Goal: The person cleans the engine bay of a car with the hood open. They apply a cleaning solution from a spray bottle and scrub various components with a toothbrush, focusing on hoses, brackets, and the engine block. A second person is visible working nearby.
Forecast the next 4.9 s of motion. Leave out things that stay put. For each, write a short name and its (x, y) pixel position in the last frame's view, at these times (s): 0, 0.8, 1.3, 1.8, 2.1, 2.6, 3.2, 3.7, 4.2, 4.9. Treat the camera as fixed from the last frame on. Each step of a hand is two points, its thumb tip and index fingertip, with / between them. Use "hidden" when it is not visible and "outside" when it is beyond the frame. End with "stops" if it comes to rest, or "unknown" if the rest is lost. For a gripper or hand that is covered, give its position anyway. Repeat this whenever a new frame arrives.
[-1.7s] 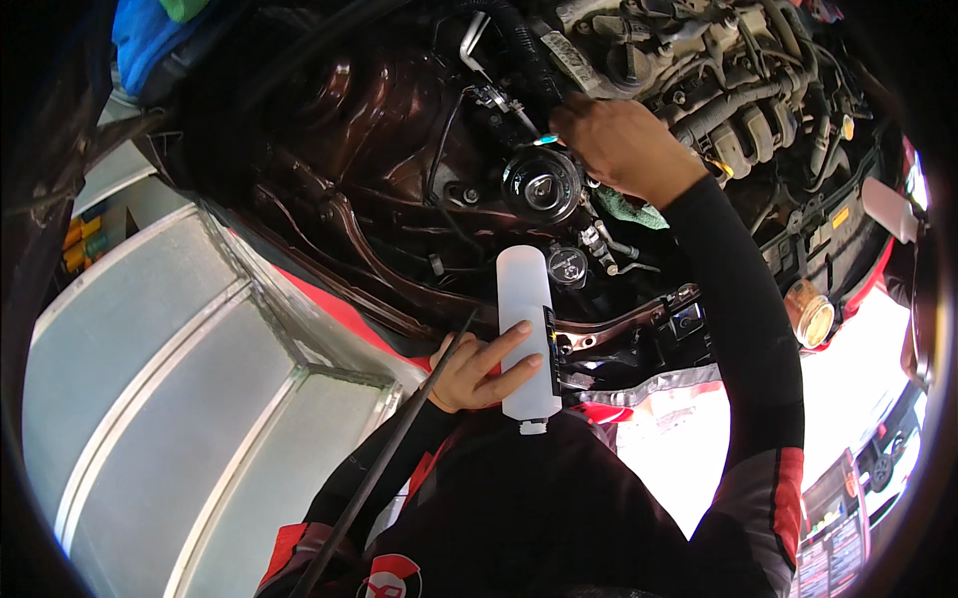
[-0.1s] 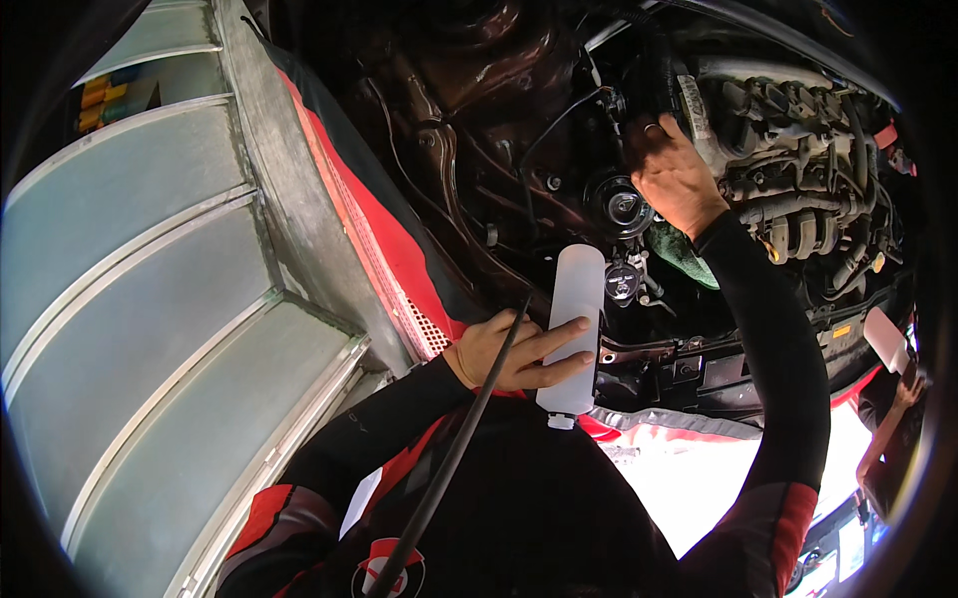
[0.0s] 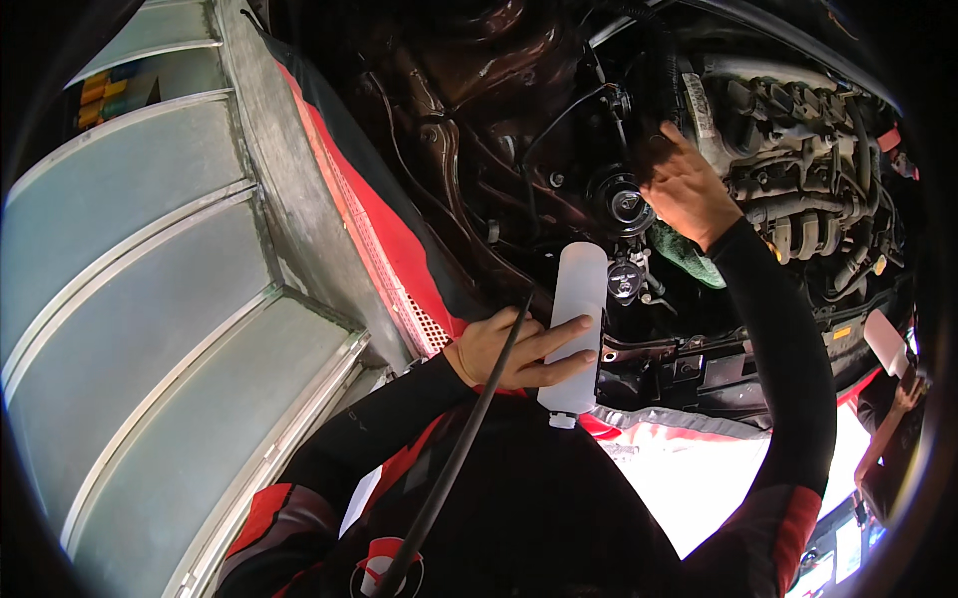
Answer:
white plastic bottle with black label: (575, 330) (574, 324) (575, 324) (574, 325) (575, 325) (574, 325) (574, 324) (570, 321) (499, 480) (390, 448)
teal and white toothbrush: hidden hidden hidden hidden hidden hidden hidden (689, 425) (632, 476) (528, 440)
left hand: (555, 342)/(591, 352) (544, 329)/(590, 349) (548, 332)/(588, 347) (546, 329)/(590, 347) (547, 329)/(591, 347) (547, 332)/(591, 348) (544, 332)/(585, 342) (569, 333)/(584, 316) (526, 479)/(484, 486) (406, 452)/(383, 443)
right hand: (640, 175)/(644, 172) (635, 162)/(639, 162) (640, 156)/(641, 162) (633, 155)/(627, 146) (637, 157)/(637, 160) (644, 159)/(643, 155) (644, 165)/(652, 165) (673, 463)/(687, 445) (620, 504)/(627, 488) (541, 463)/(540, 447)

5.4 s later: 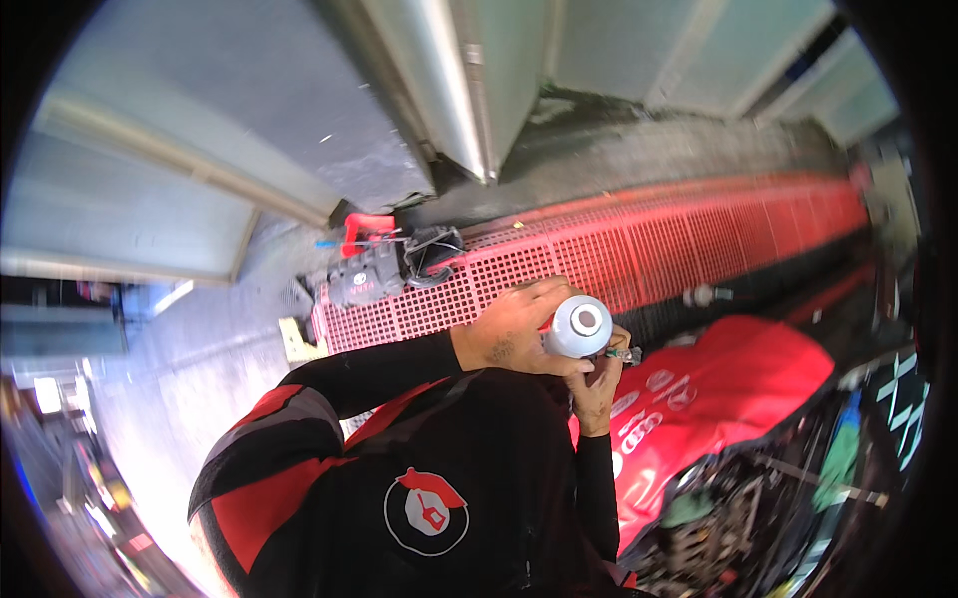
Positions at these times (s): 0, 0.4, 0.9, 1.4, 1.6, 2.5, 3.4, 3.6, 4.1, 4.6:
white plastic bottle with black label: (576, 329) (508, 396) (435, 440) (414, 447) (416, 443) (438, 446) (481, 449) (503, 478) (600, 523) (663, 545)
teal and white toothbrush: (617, 354) (577, 382) (492, 420) (476, 426) (478, 420) (506, 424) (525, 460) (540, 494) (623, 527) (658, 557)
red bottle cap: hidden hidden (363, 471) (357, 479) (356, 482) (386, 470) (465, 449) (503, 497) (618, 548) (697, 568)
left hand: (577, 368)/(581, 310) (462, 394)/(474, 357) (375, 480)/(358, 454) (369, 489)/(357, 470) (375, 498)/(355, 469) (392, 483)/(358, 447) (452, 461)/(484, 421) (482, 506)/(529, 474) (606, 559)/(650, 526) (683, 577)/(728, 550)
right hand: (564, 366)/(593, 349) (509, 425)/(540, 389) (446, 477)/(444, 424) (433, 484)/(430, 432) (435, 481)/(432, 427) (453, 485)/(463, 435) (455, 482)/(501, 451) (474, 507)/(522, 478) (568, 549)/(612, 518) (635, 563)/(670, 542)

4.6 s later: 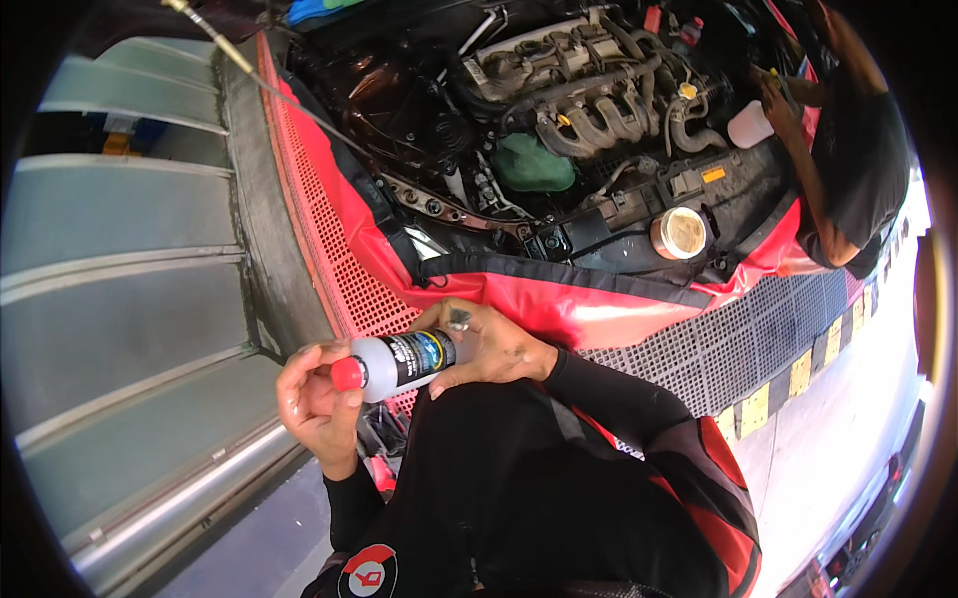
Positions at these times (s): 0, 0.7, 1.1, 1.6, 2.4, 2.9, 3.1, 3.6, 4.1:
white plastic bottle with black label: (407, 357) (424, 304) (413, 312) (423, 310) (406, 291) (393, 269) (404, 264) (404, 261) (414, 245)
teal and white toothbrush: (463, 324) (499, 287) (486, 293) (490, 293) (469, 282) (480, 249) (490, 230) (459, 238) (457, 220)
red bottle cap: (347, 374) (363, 294) (348, 307) (358, 305) hidden hidden hidden hidden hidden
left hand: (361, 395)/(304, 346) (380, 330)/(349, 264) (375, 329)/(357, 281) (399, 332)/(357, 283) (354, 308)/(362, 281) (432, 288)/(396, 248) (422, 284)/(391, 245) (401, 282)/(389, 242) (409, 264)/(398, 225)
right hand: (436, 391)/(418, 333) (431, 344)/(460, 293) (430, 353)/(426, 281) (442, 351)/(437, 284) (429, 334)/(437, 276) (455, 285)/(481, 251) (523, 232)/(535, 228) (495, 240)/(489, 217) (487, 222)/(482, 210)

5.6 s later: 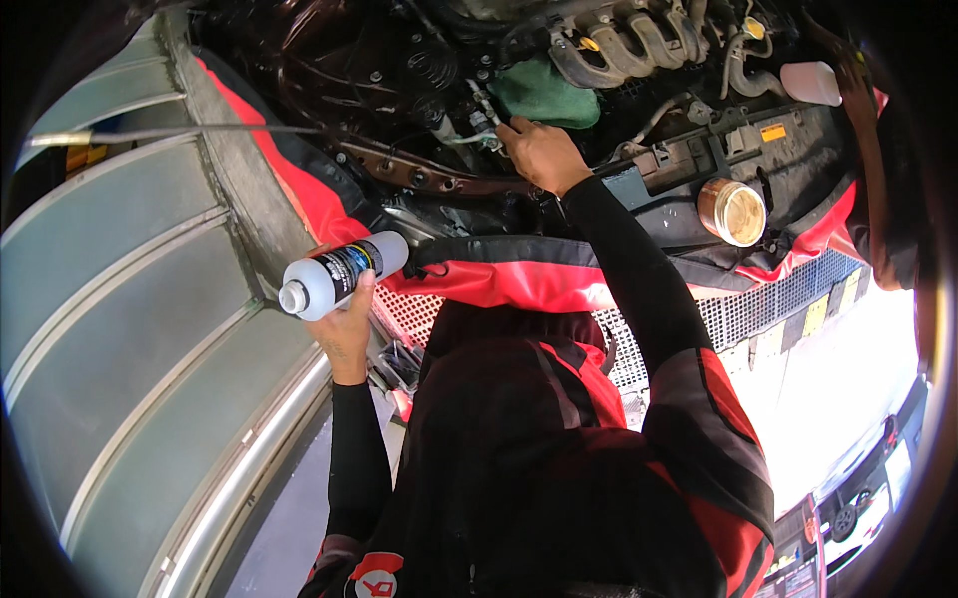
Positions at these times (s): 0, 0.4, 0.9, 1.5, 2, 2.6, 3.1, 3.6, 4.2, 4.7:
white plastic bottle with black label: (344, 274) (355, 276) (364, 279) (366, 282) (367, 283) (361, 277) stops
teal and white toothbrush: (488, 136) (476, 128) hidden hidden hidden (471, 147) (453, 150) (468, 159) (456, 147) hidden
left hand: (370, 274)/(324, 255) (374, 281)/(328, 260) (392, 286)/(343, 266) (396, 290)/(346, 265) (396, 290)/(349, 266) (387, 282)/(344, 260) (382, 280)/(337, 256) (385, 279)/(340, 253) (385, 277)/(341, 251) (396, 279)/(351, 254)
right hand: (513, 146)/(501, 128) (499, 128)/(489, 116) (467, 144)/(471, 141) (464, 150)/(471, 149) (477, 121)/(481, 117) (476, 166)/(480, 160) (457, 179)/(462, 162) (460, 190)/(467, 162) (445, 172)/(453, 164) (457, 152)/(460, 141)

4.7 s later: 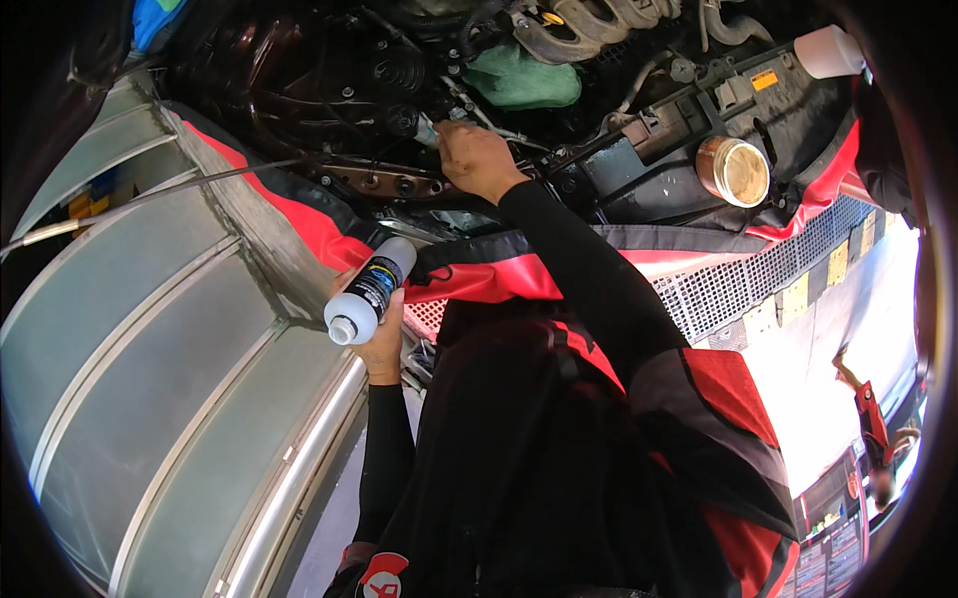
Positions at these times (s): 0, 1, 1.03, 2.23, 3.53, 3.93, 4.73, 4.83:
white plastic bottle with black label: (370, 289) (375, 294) (375, 293) (424, 275) (429, 272) (425, 273) (417, 276) (414, 277)
left hand: (401, 289)/(353, 272) (408, 293)/(362, 274) (408, 292)/(362, 273) (426, 270)/(401, 241) (437, 278)/(407, 242) (434, 275)/(407, 239) (426, 272)/(403, 240) (425, 273)/(402, 242)
right hand: (442, 152)/(444, 140) (471, 169)/(473, 163) (473, 168)/(475, 162) (472, 164)/(458, 148) (468, 167)/(456, 141) (458, 180)/(457, 158) (471, 171)/(463, 150) (468, 171)/(458, 148)

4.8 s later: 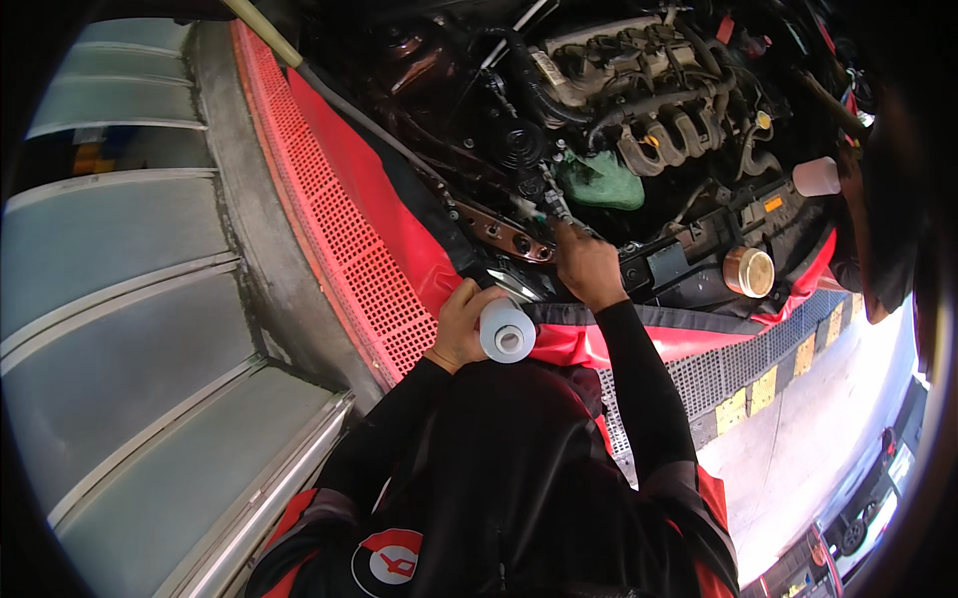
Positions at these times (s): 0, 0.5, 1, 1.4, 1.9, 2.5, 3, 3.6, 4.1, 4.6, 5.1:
white plastic bottle with black label: (504, 329) (462, 340) (372, 417) (435, 383) (470, 399) (537, 441) (583, 364) (599, 308) (607, 284) (577, 256) (495, 303)
teal and white toothbrush: (551, 220) (575, 239) (613, 276) (620, 301) (632, 312) (663, 292) (724, 315) (727, 316) (688, 295) (681, 224) (630, 36)
left hand: (511, 328)/(505, 293) (495, 349)/(476, 309) (421, 422)/(370, 378) (469, 396)/(444, 361) (503, 410)/(475, 377) (574, 440)/(543, 423) (586, 390)/(563, 364) (570, 344)/(568, 294) (573, 311)/(574, 263) (564, 281)/(555, 233) (534, 304)/(487, 265)
right hand: (562, 246)/(557, 225) (590, 257)/(587, 241) (627, 300)/(623, 297) (627, 329)/(616, 327) (639, 334)/(633, 332) (678, 307)/(672, 306) (751, 325)/(747, 312) (766, 318)/(760, 309) (700, 299)/(701, 290) (719, 219)/(714, 206) (659, 40)/(657, 38)

